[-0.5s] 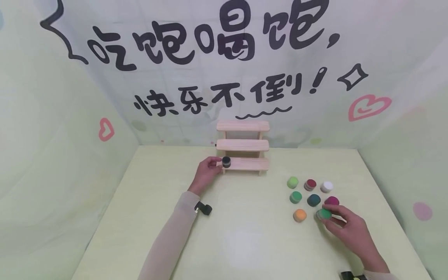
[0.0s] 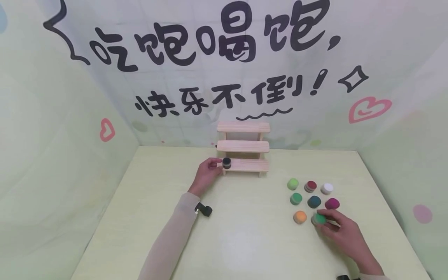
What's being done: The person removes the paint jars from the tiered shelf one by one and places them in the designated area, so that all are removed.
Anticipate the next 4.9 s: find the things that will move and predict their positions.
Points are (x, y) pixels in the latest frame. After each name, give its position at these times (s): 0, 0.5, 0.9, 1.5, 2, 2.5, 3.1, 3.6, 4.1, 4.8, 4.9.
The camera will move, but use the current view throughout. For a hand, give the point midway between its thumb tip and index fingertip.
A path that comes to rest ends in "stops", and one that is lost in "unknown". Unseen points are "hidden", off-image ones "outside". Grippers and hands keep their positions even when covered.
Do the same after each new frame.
right hand: (320, 221) (320, 221) (325, 213) (310, 200) (291, 189) (274, 182) (249, 169) (234, 162) (227, 162) (231, 166) (232, 166)

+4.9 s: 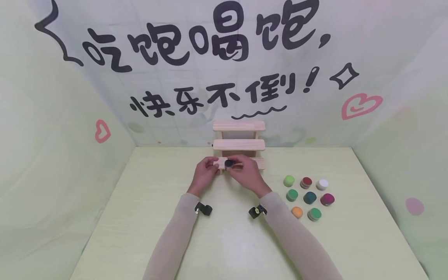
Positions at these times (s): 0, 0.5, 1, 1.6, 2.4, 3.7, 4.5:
black paint jar: (229, 164) (236, 166) (250, 170) (270, 177) (303, 189) (337, 215) (335, 216)
right hand: (228, 165) (236, 167) (250, 170) (270, 177) (305, 191) (339, 217) (343, 213)

